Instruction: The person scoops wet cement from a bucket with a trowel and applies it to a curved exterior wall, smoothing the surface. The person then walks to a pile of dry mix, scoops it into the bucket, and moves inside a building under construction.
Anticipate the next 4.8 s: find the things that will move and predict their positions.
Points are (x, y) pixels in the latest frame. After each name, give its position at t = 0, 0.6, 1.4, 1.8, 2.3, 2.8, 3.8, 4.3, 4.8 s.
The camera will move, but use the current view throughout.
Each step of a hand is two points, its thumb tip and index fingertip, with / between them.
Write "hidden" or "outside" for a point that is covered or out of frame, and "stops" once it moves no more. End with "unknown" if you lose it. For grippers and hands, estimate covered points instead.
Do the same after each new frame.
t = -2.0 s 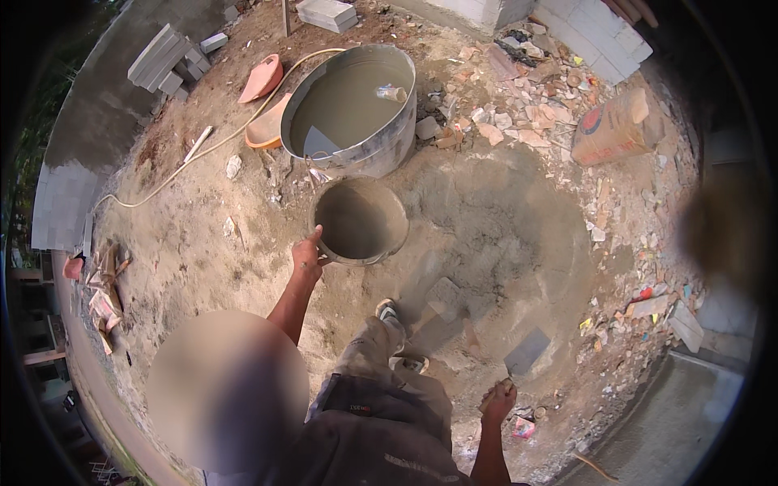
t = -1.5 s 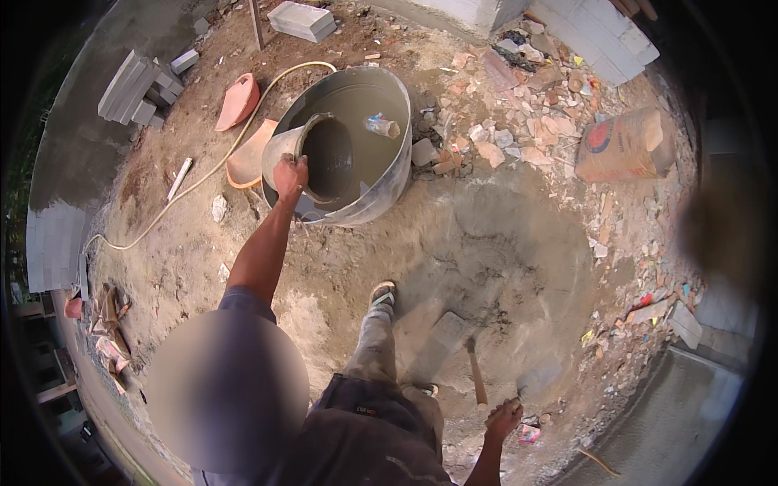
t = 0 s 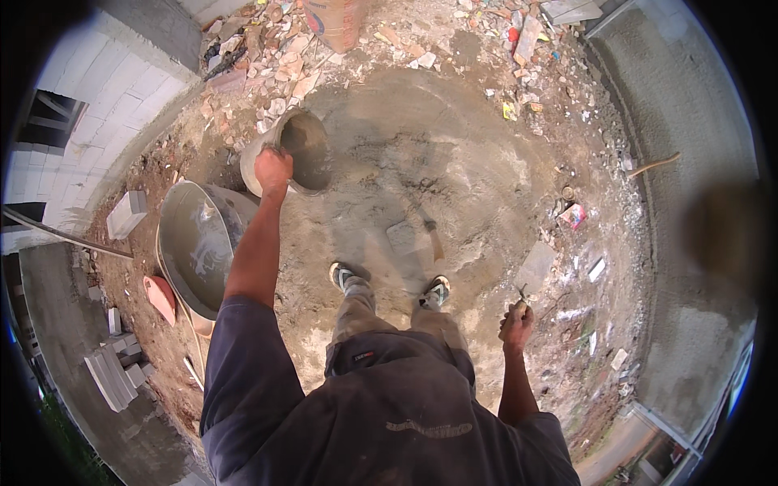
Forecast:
small cement-stained bucket: (289, 153) (279, 171) (286, 317) (305, 303) (329, 263) (329, 274) (334, 281) stops
wooden-handled steel trowel: (526, 284) (504, 258) (441, 221) (492, 230) (434, 238) (367, 247) (285, 255) (297, 268) (297, 268)
left hand: (282, 149)/(274, 155) (242, 191)/(251, 195) (263, 342)/(277, 341) (284, 338)/(297, 332) (311, 298)/(324, 291) (318, 303)/(329, 297) (347, 343)/(356, 345) (342, 335)/(350, 340) (352, 308)/(359, 310)
right hand: (513, 305)/(516, 305) (493, 281)/(495, 282) (440, 256)/(445, 247) (493, 263)/(494, 259) (434, 276)/(432, 261) (362, 267)/(364, 256) (280, 258)/(282, 249) (417, 228)/(421, 211) (426, 256)/(429, 257)

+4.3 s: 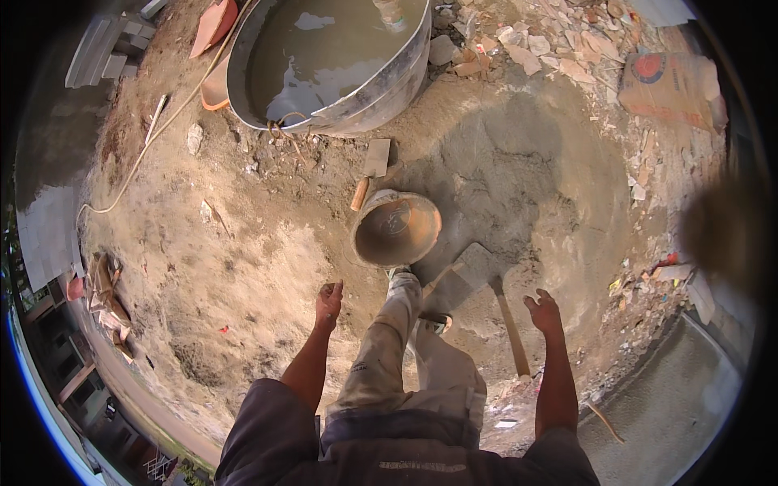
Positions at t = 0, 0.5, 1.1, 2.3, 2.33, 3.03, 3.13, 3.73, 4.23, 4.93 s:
long wooden-handled hoe: (502, 300) (498, 302) (499, 298) (604, 253) (603, 249) (583, 224) (571, 215) (573, 219) (545, 226) (553, 176)
left hand: (341, 282)/(340, 292) (395, 290)/(392, 291) (491, 333)/(476, 320) (583, 313)/(577, 292) (578, 309)/(571, 290) (554, 315)/(543, 301) (557, 309)/(546, 301) (547, 306)/(537, 293) (541, 323)/(530, 319) (551, 267)/(539, 265)
right hand: (521, 301)/(534, 290) (488, 317)/(486, 318) (461, 317)/(462, 315) (596, 244)/(594, 244) (595, 239)/(593, 240) (564, 234)/(565, 233) (554, 225)/(557, 223) (560, 222)/(565, 218) (530, 238)/(540, 231) (541, 179)/(545, 174)

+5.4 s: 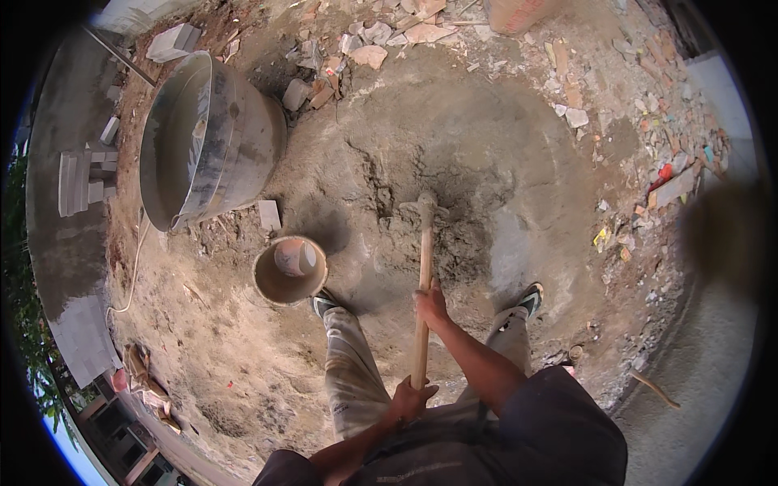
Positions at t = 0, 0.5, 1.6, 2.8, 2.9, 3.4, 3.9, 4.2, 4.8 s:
long wooden-handled hoe: (425, 267) (518, 180) (538, 229) (537, 285) (521, 293) (427, 325) (503, 272) (438, 324) (456, 308)
left hand: (436, 383)/(427, 380) (480, 250)/(470, 238) (484, 287)/(481, 273) (477, 319)/(476, 313) (463, 326)/(462, 319) (321, 378)/(325, 360) (456, 341)/(449, 326) (377, 406)/(368, 388) (415, 390)/(402, 377)
right hand: (418, 289)/(429, 275) (512, 178)/(510, 178) (522, 228)/(521, 231) (513, 282)/(512, 285) (497, 287)/(496, 290) (391, 330)/(392, 332) (486, 271)/(486, 273) (417, 328)/(417, 331) (444, 299)/(447, 302)

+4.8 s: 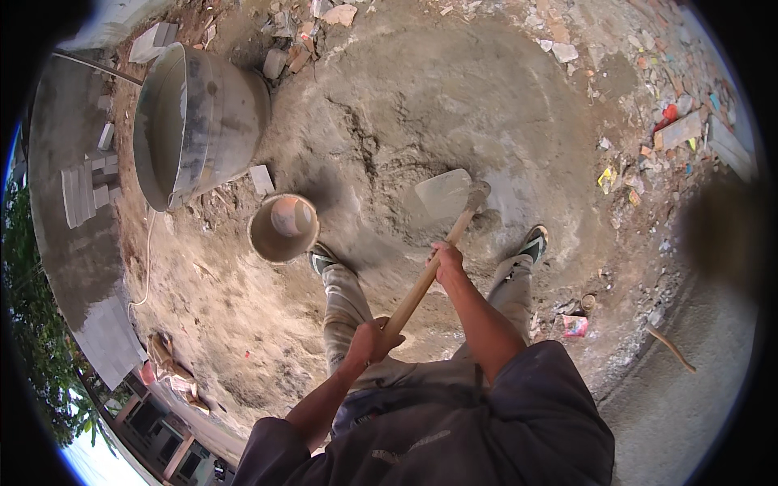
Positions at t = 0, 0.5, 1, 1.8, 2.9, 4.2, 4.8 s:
long wooden-handled hoe: (445, 250) (480, 226) (448, 267) (438, 269) (275, 277) (412, 216) (279, 275)
left hand: (404, 338)/(392, 325) (451, 299)/(438, 298) (355, 347)/(354, 322) (419, 323)/(405, 308) (248, 363)/(242, 346) (397, 289)/(383, 281) (216, 366)/(210, 341)
right hand: (435, 243)/(438, 246) (469, 222)/(469, 222) (423, 270)/(429, 270) (440, 252)/(441, 255) (272, 268)/(275, 266) (411, 208)/(411, 213) (294, 248)/(297, 249)

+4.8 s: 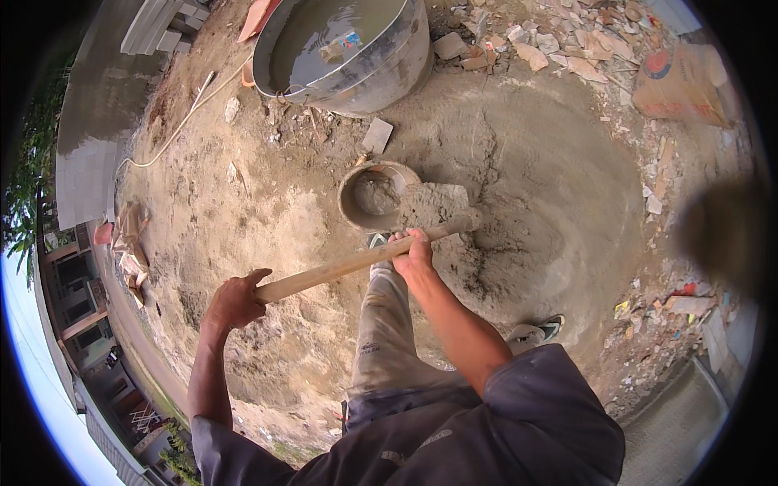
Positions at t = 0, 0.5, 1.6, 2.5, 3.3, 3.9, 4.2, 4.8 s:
long wooden-handled hoe: (395, 248) (438, 246) (500, 256) (367, 233) (538, 291) (548, 210) (512, 263) (580, 233)
left hand: (261, 305)/(266, 271) (338, 332)/(338, 310) (487, 332)/(476, 329) (238, 283)/(240, 262) (512, 336)/(506, 305) (508, 272)/(506, 256) (465, 339)/(460, 323) (529, 278)/(531, 263)
right hand: (408, 227)/(410, 230) (445, 224)/(447, 229) (480, 262)/(491, 258) (369, 222)/(373, 222) (535, 276)/(534, 281) (542, 202)/(539, 205) (495, 262)/(493, 265) (568, 228)/(565, 228)

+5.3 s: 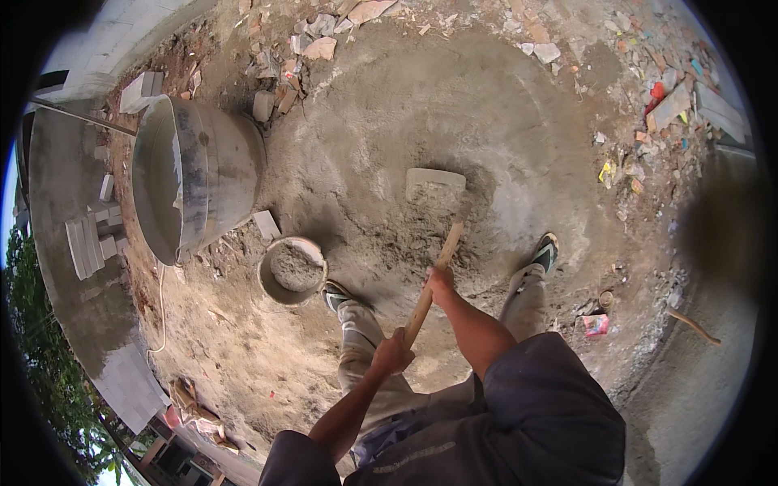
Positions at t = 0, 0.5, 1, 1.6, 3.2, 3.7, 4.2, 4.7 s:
small cement-stained bucket: (293, 270) (293, 270) (293, 270) (293, 270) (293, 270) (293, 270) (285, 274) (297, 304)
long wooden-handled hoe: (442, 261) (509, 231) (476, 247) (467, 283) (488, 228) (432, 215) (477, 213) (477, 213)
left hand: (408, 352)/(401, 335) (450, 301)/(450, 285) (418, 321)/(418, 306) (401, 362)/(401, 342) (361, 364)/(342, 357) (333, 350)/(318, 340) (324, 355)/(315, 346) (310, 364)/(306, 360)
right hand: (427, 267)/(429, 270) (496, 231)/(495, 234) (457, 252)/(455, 254) (451, 288)/(452, 292) (479, 246)/(480, 248) (398, 247)/(407, 240) (272, 297)/(278, 299) (316, 324)/(323, 329)

